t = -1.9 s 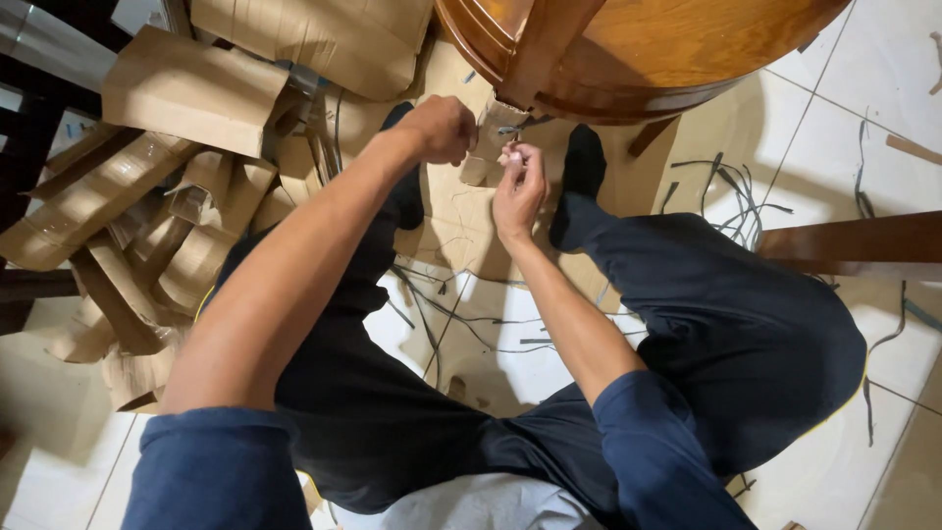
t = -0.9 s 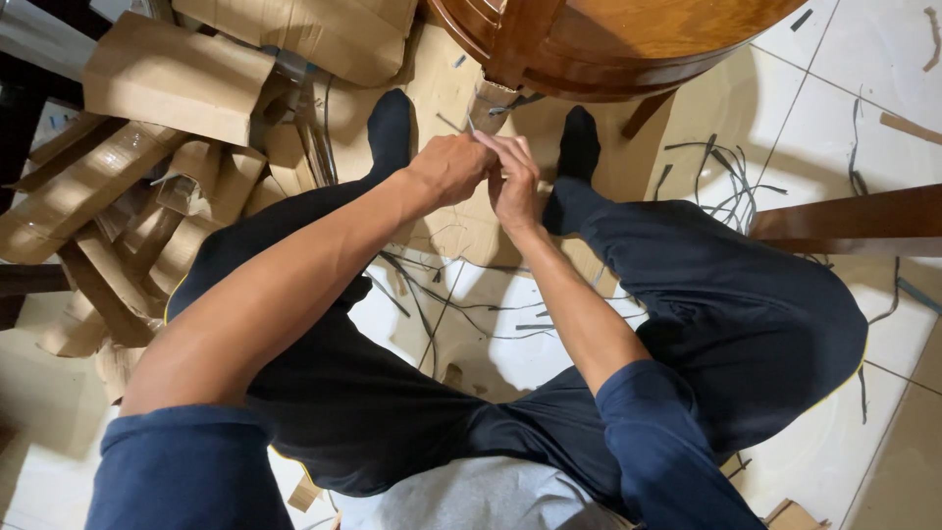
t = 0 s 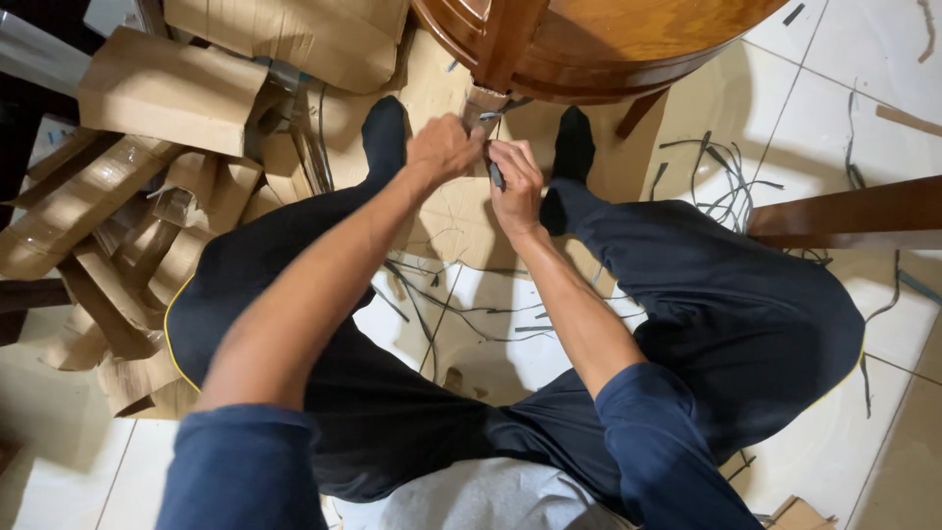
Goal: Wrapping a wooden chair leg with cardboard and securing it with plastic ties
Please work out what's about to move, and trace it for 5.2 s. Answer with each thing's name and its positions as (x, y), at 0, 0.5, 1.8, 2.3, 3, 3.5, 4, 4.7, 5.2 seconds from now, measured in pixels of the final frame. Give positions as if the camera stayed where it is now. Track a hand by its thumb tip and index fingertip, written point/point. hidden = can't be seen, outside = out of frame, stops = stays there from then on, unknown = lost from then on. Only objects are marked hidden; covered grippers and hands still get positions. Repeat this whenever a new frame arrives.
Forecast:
black plastic tie strip: (492, 159) (504, 151) (487, 120) (492, 125) (493, 138) (493, 133) (493, 131) (496, 132) (503, 127)
left hand: (482, 136)/(462, 146) (476, 133)/(485, 136) (468, 123)/(470, 125) (486, 133)/(478, 136) (487, 129)/(489, 127) stops
right hand: (488, 151)/(482, 152) (506, 144)/(500, 139) (503, 135)/(504, 129) (511, 133)/(507, 141) (492, 151)/(482, 152) (495, 136)/(491, 140) (492, 125)/(488, 134) (495, 127)/(505, 133) (506, 124)/(507, 128)

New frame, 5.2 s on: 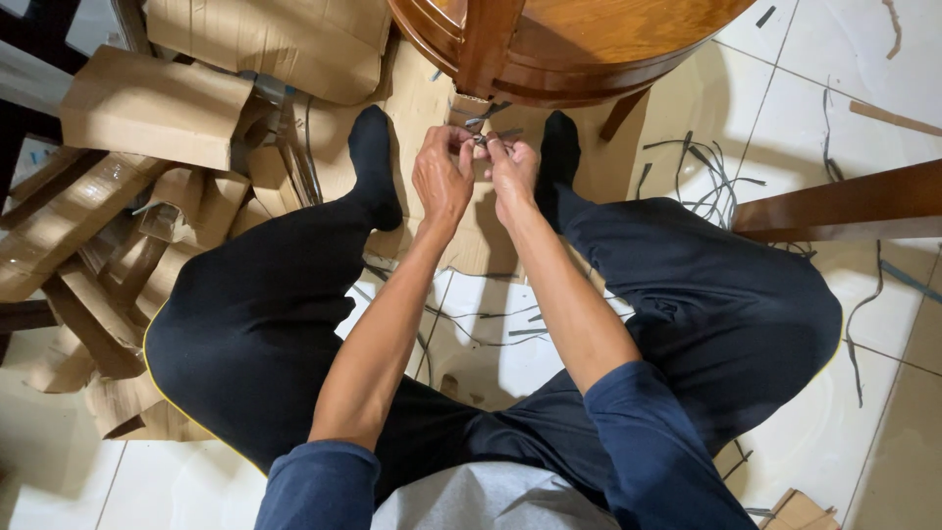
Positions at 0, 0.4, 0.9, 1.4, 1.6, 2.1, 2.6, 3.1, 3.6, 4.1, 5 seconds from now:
black plastic tie strip: hidden hidden hidden hidden hidden (690, 330) (709, 307) (713, 273) (713, 334) (527, 203) (441, 128)
left hand: (468, 143)/(468, 141) (460, 137)/(458, 137) (458, 168)/(451, 157) (499, 178)/(506, 169) (536, 186)/(546, 176) (535, 197)/(533, 190) (531, 202)/(529, 195) (549, 192)/(548, 185) (678, 338)/(706, 322) (510, 226)/(509, 213) (442, 139)/(443, 116)
right hand: (490, 135)/(491, 139) (506, 125)/(502, 132) (505, 170)/(504, 172) (563, 236)/(556, 223) (719, 443)/(721, 427) (708, 323)/(710, 325) (717, 305)/(705, 309) (712, 278)/(717, 280) (595, 348)/(604, 338) (536, 222)/(522, 208) (443, 158)/(457, 162)

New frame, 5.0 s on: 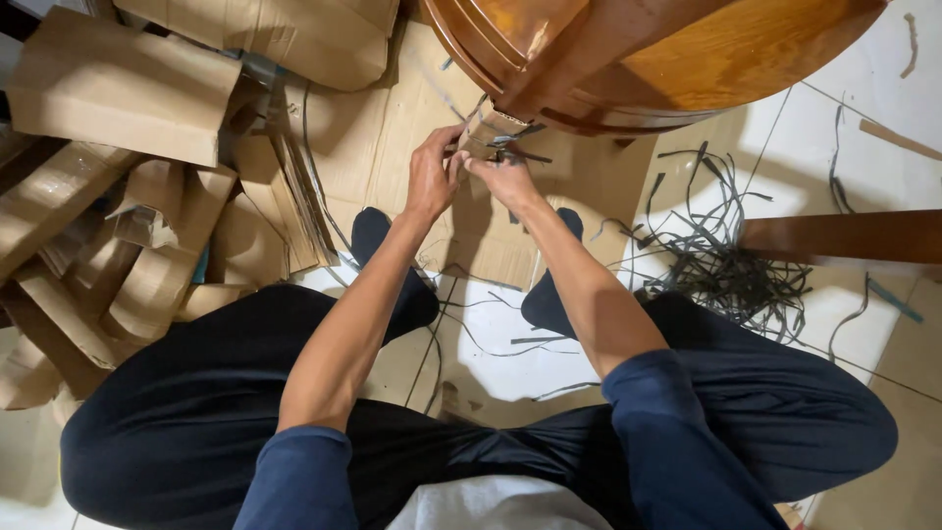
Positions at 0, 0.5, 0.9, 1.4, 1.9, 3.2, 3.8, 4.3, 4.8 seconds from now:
black plastic tie strip: (462, 135) (463, 130) (463, 176) (475, 190) (476, 187) (476, 168) (482, 165) (474, 157) (483, 155)
left hand: (465, 149)/(467, 125) (452, 141)/(463, 133) (456, 169)/(457, 170) (484, 166)/(482, 168) (485, 164)/(484, 164) (474, 164)/(474, 175) (481, 166)/(480, 176) (463, 167)/(464, 167) (469, 161)/(467, 162)
right hand: (462, 167)/(476, 172) (466, 167)/(478, 163) (492, 191)/(486, 192) (478, 202)/(472, 198) (499, 163)/(499, 164) (482, 165)/(474, 163) (493, 161)/(489, 163) (506, 158)/(507, 152) (509, 159)/(505, 146)

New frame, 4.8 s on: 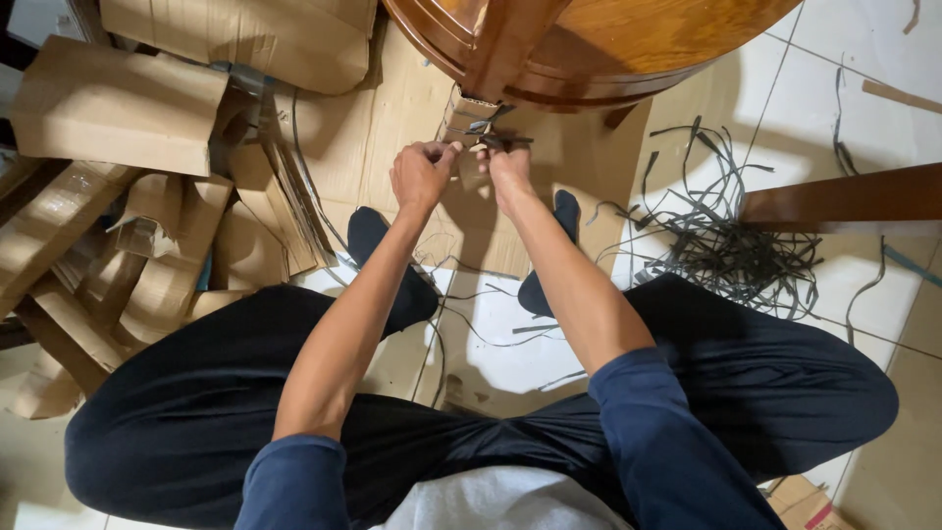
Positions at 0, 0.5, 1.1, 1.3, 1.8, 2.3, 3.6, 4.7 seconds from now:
left hand: (453, 154)/(452, 156) (458, 160)/(461, 154) (462, 156)/(461, 154) (462, 153)/(459, 151) (476, 154)/(464, 150) (468, 155)/(466, 151) (465, 160)/(462, 152) (369, 166)/(366, 162)
right hand: (494, 150)/(490, 136) (475, 157)/(488, 154) (483, 156)/(483, 160) (480, 164)/(474, 165) (483, 160)/(482, 154) (472, 153)/(479, 151) (473, 152)/(473, 151) (853, 289)/(832, 236)

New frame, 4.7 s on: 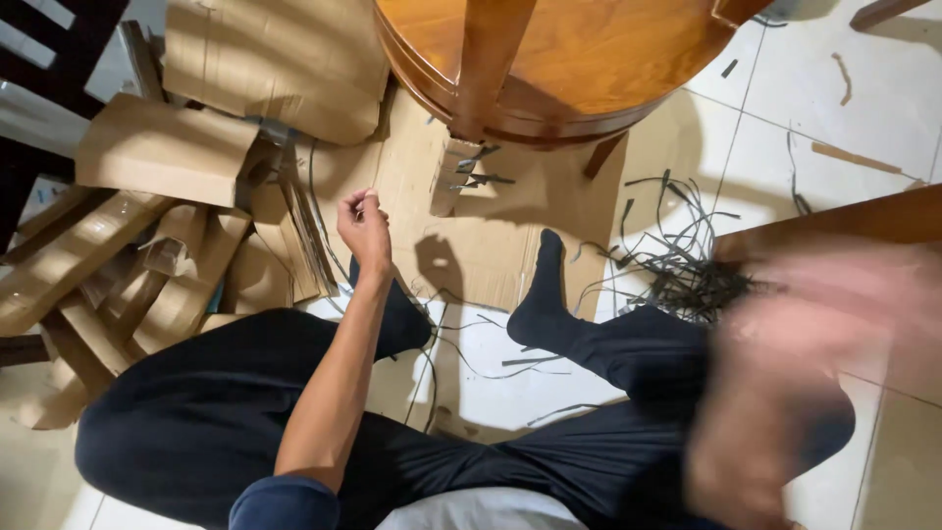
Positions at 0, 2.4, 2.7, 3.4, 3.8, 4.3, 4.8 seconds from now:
black plastic tie strip: hidden hidden hidden hidden (622, 252) (617, 236) (504, 201)
left hand: (373, 197)/(370, 195) (382, 232)/(376, 225) (370, 204)/(362, 187) (474, 242)/(479, 224) (484, 245)/(487, 223) (479, 225)/(484, 206) (496, 206)/(499, 205)

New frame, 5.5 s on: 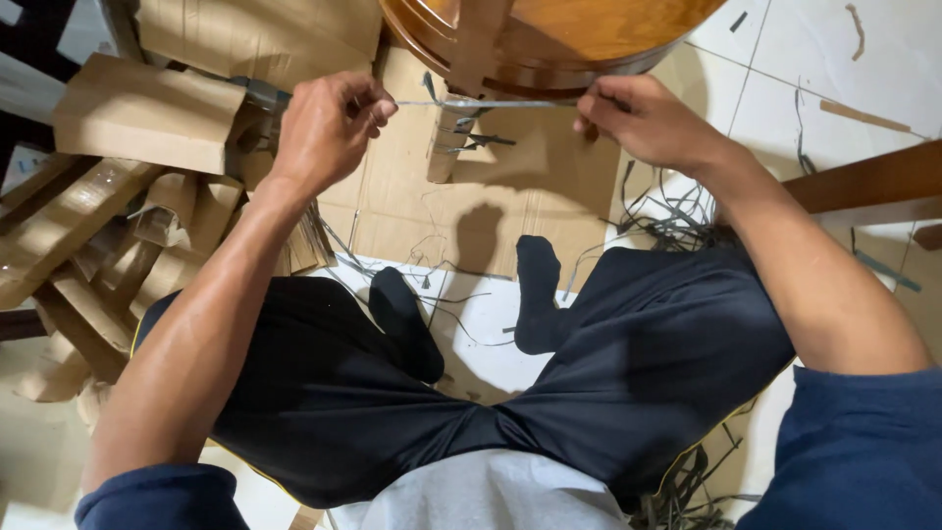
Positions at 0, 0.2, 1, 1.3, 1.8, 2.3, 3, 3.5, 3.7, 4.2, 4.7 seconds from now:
black plastic tie strip: hidden hidden (624, 224) (624, 224) (622, 222) (613, 192) (648, 137) (473, 196) (463, 179) (446, 170) (431, 196)
left hand: (397, 107)/(386, 112) (404, 110)/(398, 112) (453, 187)/(454, 163) (455, 179)/(458, 160) (431, 179)/(437, 161) (432, 181)/(438, 161) (441, 170)/(450, 155) (441, 177)/(444, 185) (403, 154)/(408, 154) (364, 147)/(370, 153) (418, 187)/(417, 186)
right hand: (582, 103)/(579, 127) (612, 104)/(604, 134) (704, 236)/(708, 239) (644, 234)/(643, 223) (640, 230)/(642, 227) (610, 212)/(606, 212) (676, 107)/(679, 96) (496, 207)/(489, 201) (512, 192)/(508, 201) (518, 188)/(518, 195) (439, 202)/(430, 201)

